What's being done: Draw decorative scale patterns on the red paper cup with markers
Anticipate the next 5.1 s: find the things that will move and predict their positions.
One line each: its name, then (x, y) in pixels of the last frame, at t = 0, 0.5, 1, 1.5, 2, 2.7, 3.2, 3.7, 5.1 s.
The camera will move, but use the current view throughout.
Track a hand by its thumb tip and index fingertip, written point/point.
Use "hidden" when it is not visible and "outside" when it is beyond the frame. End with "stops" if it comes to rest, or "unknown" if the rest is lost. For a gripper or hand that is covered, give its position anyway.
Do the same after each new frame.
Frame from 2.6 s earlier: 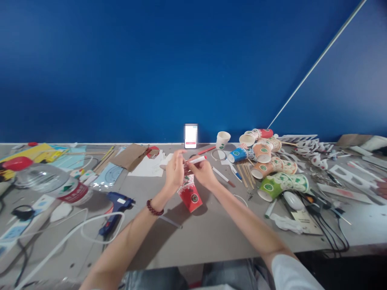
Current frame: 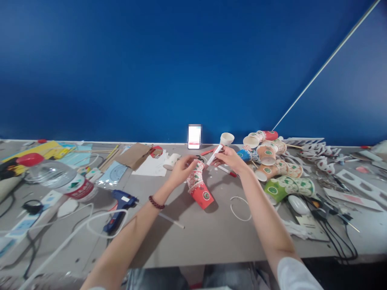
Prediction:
red patterned joined paper cups: (198, 186) (200, 187) (200, 187) (200, 187) (200, 187) (200, 187) (200, 187) (200, 187) (196, 173)
white marker with pink cap: (213, 156) (205, 155) (207, 152) (239, 144) (216, 146) (206, 153) (204, 157) hidden (228, 159)
left hand: (196, 161)/(198, 160) (198, 162)/(200, 163) (198, 163)/(197, 168) (200, 167)/(197, 170) (202, 158)/(202, 159) (199, 159)/(200, 161) (200, 161)/(199, 163) (190, 153)/(190, 155) (190, 162)/(198, 166)
right hand: (214, 155)/(213, 155) (207, 154)/(206, 153) (206, 151)/(205, 152) (245, 134)/(243, 142) (223, 147)/(215, 143) (214, 153)/(205, 151) (208, 159)/(201, 156) unknown

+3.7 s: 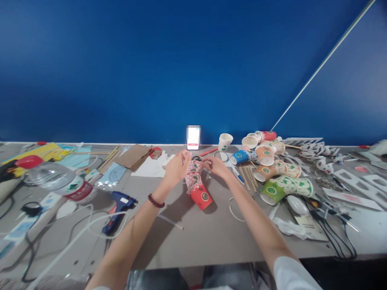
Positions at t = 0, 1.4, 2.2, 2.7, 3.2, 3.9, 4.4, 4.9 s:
red patterned joined paper cups: (197, 185) (194, 174) (190, 177) stops
white marker with pink cap: hidden (226, 160) (219, 189) stops
left hand: (189, 154)/(189, 156) (189, 163)/(197, 166) (193, 171)/(185, 164) stops

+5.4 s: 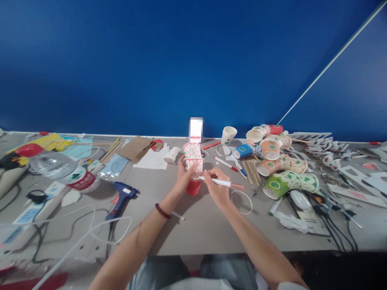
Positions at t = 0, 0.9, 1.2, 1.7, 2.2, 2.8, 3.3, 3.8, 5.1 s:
left hand: (196, 163)/(187, 156) (193, 162)/(194, 162) (195, 162)/(194, 161) (196, 163)/(193, 160) stops

